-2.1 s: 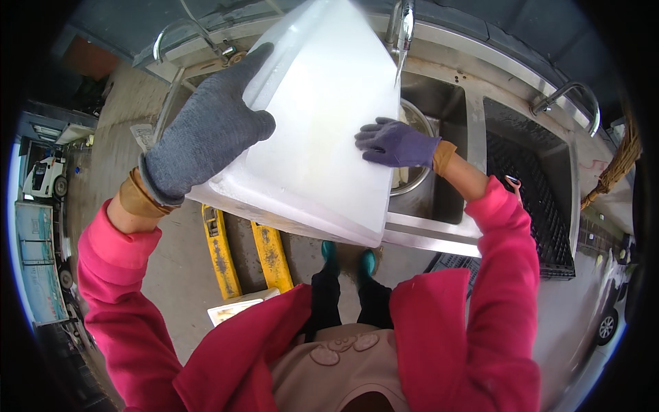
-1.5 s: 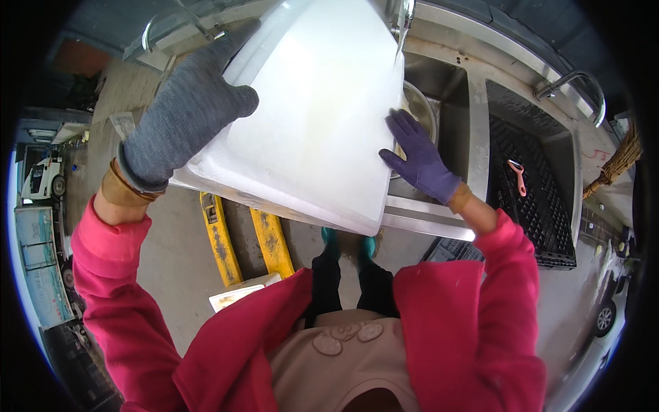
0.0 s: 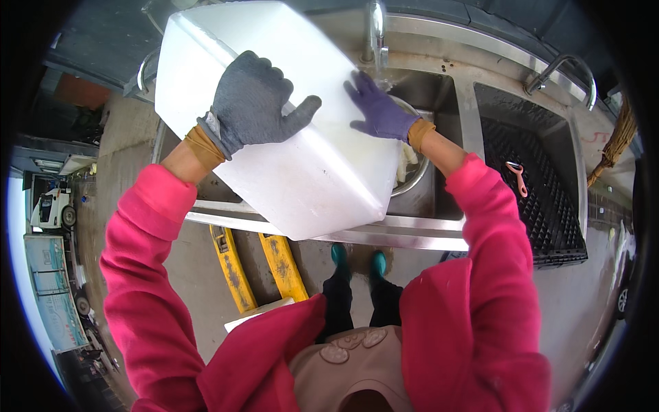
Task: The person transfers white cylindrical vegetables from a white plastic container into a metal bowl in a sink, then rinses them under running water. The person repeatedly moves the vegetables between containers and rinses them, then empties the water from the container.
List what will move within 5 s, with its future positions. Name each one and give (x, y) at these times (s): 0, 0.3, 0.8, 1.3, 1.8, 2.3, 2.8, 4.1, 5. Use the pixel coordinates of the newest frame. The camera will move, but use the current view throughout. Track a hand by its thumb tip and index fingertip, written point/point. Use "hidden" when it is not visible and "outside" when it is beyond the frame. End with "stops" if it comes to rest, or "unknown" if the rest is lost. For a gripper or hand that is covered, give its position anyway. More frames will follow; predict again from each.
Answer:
white foam box: (283, 122) (272, 123) (229, 123) (231, 95) (203, 63) (189, 86) (241, 116) (293, 130) (288, 129)
left hand: (312, 102)/(264, 105) (291, 107)/(247, 112) (255, 99)/(207, 109) (291, 52)/(235, 54) (317, 62)/(300, 55) (300, 38)/(270, 36) (297, 10)/(267, 11) (294, 63)/(269, 50) (276, 47)/(263, 56)
right hand: (353, 119)/(353, 90) (371, 141)/(369, 135) (348, 159)/(332, 160) (338, 143)/(330, 127) (291, 156)/(286, 131) (326, 111)/(302, 121) (383, 113)/(375, 92) (422, 122)/(409, 120) (372, 73)/(379, 61)

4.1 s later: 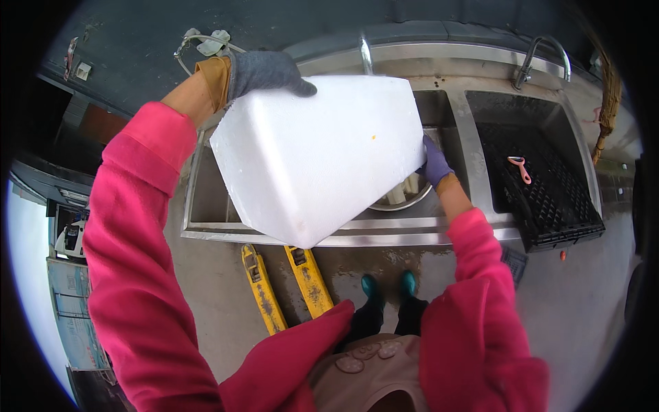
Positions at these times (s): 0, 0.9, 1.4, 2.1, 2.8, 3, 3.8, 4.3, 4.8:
white foam box: (314, 152) (310, 151) (312, 150) (326, 145) (349, 145) (362, 153) (386, 166) (472, 145) (462, 150)
left hand: (308, 95)/(289, 87) (294, 85)/(284, 92) (279, 88)/(282, 92) (286, 84)/(273, 83) (286, 87)/(281, 80) (290, 96)/(292, 84) (333, 118)/(320, 91) (416, 130)/(385, 100) (413, 109)/(392, 93)
right hand: (424, 135)/(415, 136) (374, 99)/(379, 88) (366, 106)/(370, 93) (386, 95)/(394, 74) (414, 93)/(433, 100) (432, 93)/(457, 102) (415, 78)/(458, 77) (485, 43)/(532, 41) (518, 81)/(519, 66)

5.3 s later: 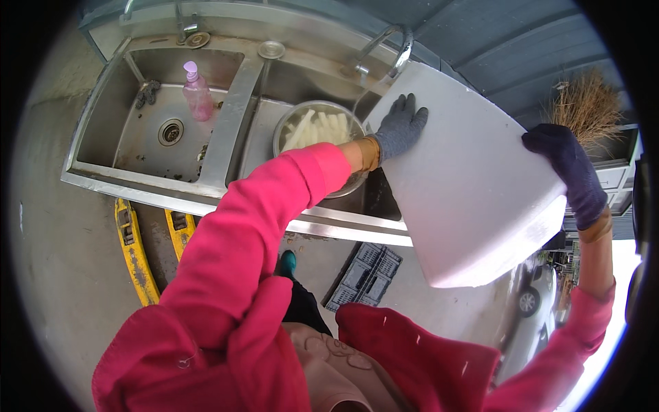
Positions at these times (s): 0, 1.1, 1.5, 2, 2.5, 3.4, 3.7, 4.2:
white foam box: (468, 180) (406, 158) (402, 168) (397, 160) (392, 150) (393, 145) stops
left hand: (426, 116)/(410, 97) (382, 103)/(373, 91) (394, 81)/(387, 69) (394, 144)/(390, 112) (392, 150)/(390, 117) (381, 89)/(391, 87) (378, 126)/(383, 105) (395, 127)/(399, 101)
right hand: (542, 166)/(531, 142) (396, 214)/(410, 206) (395, 233)/(411, 219) (380, 214)/(393, 204) (374, 200)/(388, 193) (364, 132)/(374, 143) (371, 131)/(381, 141) (380, 134)/(386, 146)

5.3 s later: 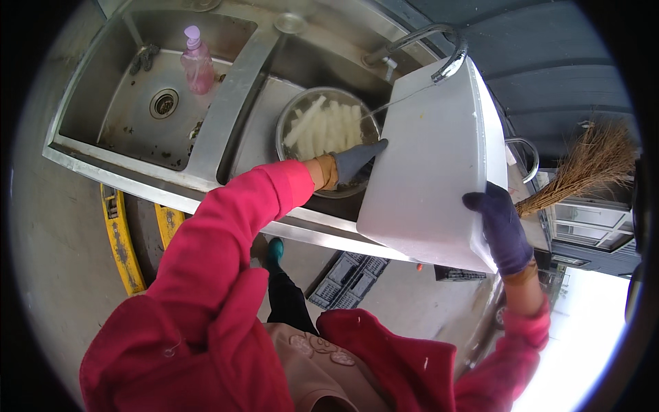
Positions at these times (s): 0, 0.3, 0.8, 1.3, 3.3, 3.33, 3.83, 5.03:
white foam box: (438, 167) (466, 196) (471, 211) (441, 190) (435, 177) (438, 178) (440, 199) (416, 160)
left hand: (390, 143)/(394, 159) (402, 142)/(400, 155) (401, 162)/(401, 126) (394, 176)/(386, 125) (401, 82)/(407, 93) (401, 81)/(406, 95) (415, 173)/(414, 139) (418, 123)/(428, 97)
right hand: (470, 199)/(461, 193) (514, 257)/(505, 244) (511, 293)/(511, 271) (473, 258)/(484, 231) (468, 270)/(472, 250) (471, 269)/(475, 249) (504, 235)/(499, 219) (425, 255)/(429, 231)

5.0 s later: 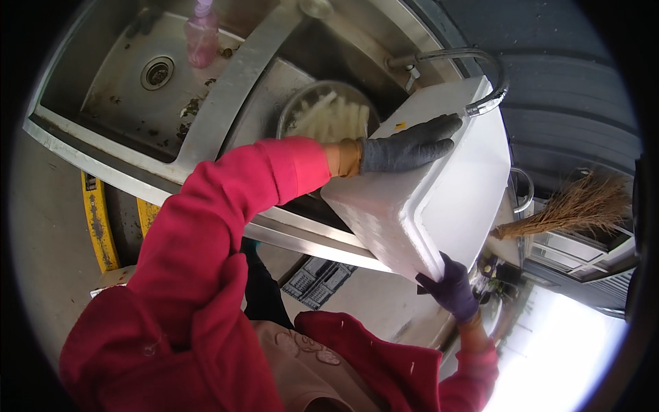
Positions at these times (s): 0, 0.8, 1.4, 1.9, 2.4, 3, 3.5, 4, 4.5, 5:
white foam box: (427, 185) (429, 189) (426, 198) (425, 203) (421, 207) (428, 207) (420, 197) (423, 195) (449, 186) (445, 184)
left hand: (439, 151)/(453, 125) (446, 160)/(459, 145) (449, 129)/(449, 105) (455, 128)/(450, 107) (406, 130)/(404, 124) (453, 179)/(459, 142) (428, 166)/(444, 139) (392, 195)/(413, 152) (418, 104)/(424, 117) (419, 123)/(408, 100)
right hand: (417, 278)/(424, 254) (422, 281)/(428, 257) (425, 306)/(424, 282) (427, 312)/(425, 291) (426, 313)/(423, 291) (420, 305)/(422, 279) (406, 292)/(413, 263) (399, 290)/(411, 260) (410, 215)/(426, 197) (414, 204)/(426, 187)

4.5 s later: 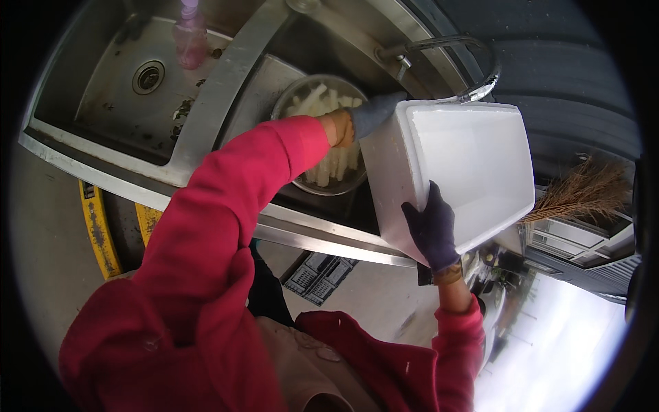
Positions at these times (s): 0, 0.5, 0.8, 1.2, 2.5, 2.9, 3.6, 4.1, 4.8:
white foam box: (445, 175) (440, 172) (455, 183) (445, 216) (412, 196) (403, 123) (366, 326) (388, 238) (435, 218)
left hand: (410, 93)/(417, 107) (412, 112)/(399, 89) (420, 116)/(417, 123) (364, 152)/(382, 158) (350, 277)/(297, 157) (448, 268)/(475, 196) unknown
right hand: (407, 205)/(422, 186) (411, 194)/(422, 177) (441, 221)/(449, 201) (454, 287)/(461, 255) (406, 262)/(407, 251) (361, 224)/(367, 198) (287, 314)/(280, 301) (343, 301)/(331, 276) (353, 280)/(356, 276)

